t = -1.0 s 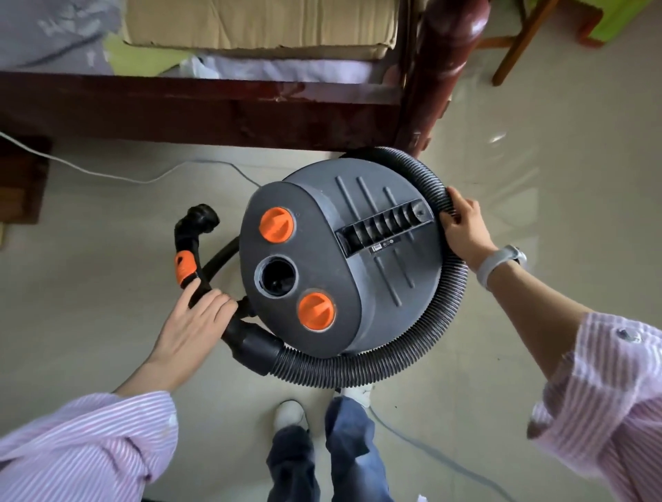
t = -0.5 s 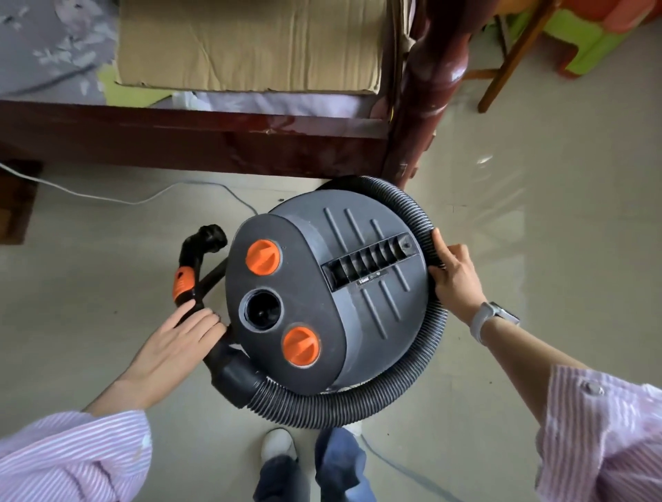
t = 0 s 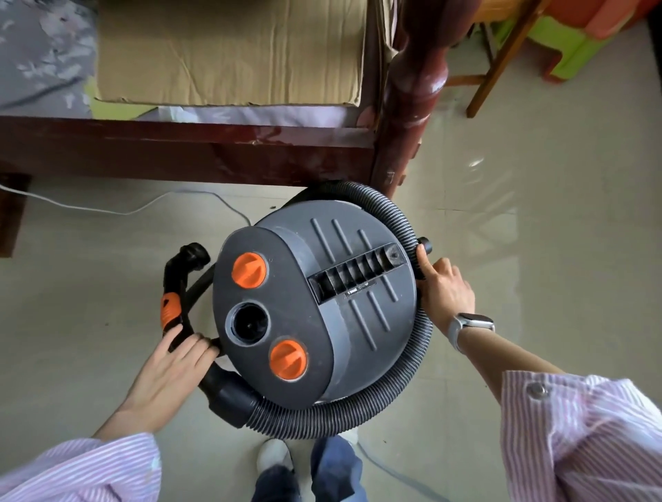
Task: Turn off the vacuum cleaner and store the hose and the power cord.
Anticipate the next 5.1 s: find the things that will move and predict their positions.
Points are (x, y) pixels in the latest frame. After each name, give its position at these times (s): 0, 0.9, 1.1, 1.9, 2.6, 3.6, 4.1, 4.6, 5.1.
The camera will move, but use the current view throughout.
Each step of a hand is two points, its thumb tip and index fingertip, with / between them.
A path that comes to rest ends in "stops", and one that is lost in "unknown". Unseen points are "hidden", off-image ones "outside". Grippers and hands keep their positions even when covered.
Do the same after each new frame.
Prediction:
grey canister vacuum cleaner: (314, 302) (314, 302) (314, 302) (297, 301) (333, 305) (449, 333) (520, 302) (562, 286) (601, 290)
black ribbed vacuum hose: (393, 385) (422, 369) (422, 373) (609, 256) stops
left hand: (184, 357)/(204, 348) (203, 357)/(203, 336) (215, 350)/(210, 335) (246, 293)/(227, 246) (278, 331)/(269, 261) (380, 374)/(407, 315) (463, 356)/(487, 296) (508, 346)/(527, 285) (515, 323)/(563, 273)
right hand: (423, 282)/(422, 243) (418, 263)/(420, 256) (411, 267)/(417, 251) (307, 314)/(334, 275) (316, 347)/(318, 297) (414, 431)/(460, 354) (514, 372)/(561, 316) (581, 293)/(600, 265) (606, 350)/outside

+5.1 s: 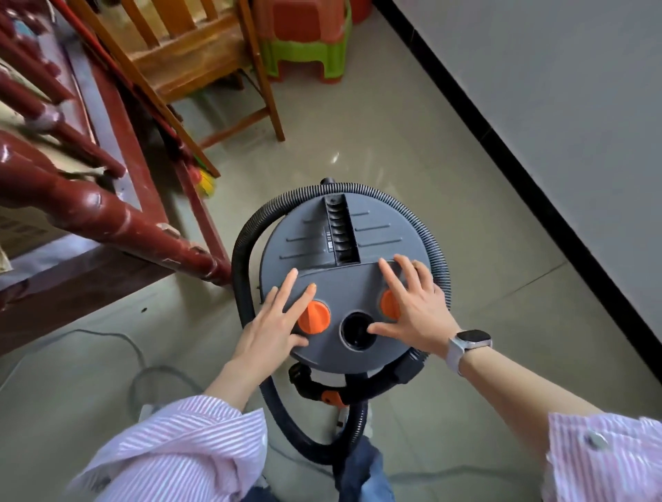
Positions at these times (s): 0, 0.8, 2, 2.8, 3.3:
grey canister vacuum cleaner: (346, 279) (330, 183) (346, 25) outside outside
left hand: (305, 340)/(313, 282) (276, 222)/(298, 169) (297, 52)/(321, 7) outside outside
right hand: (366, 327)/(382, 257) (351, 226)/(367, 162) (356, 56)/(378, 8) outside outside

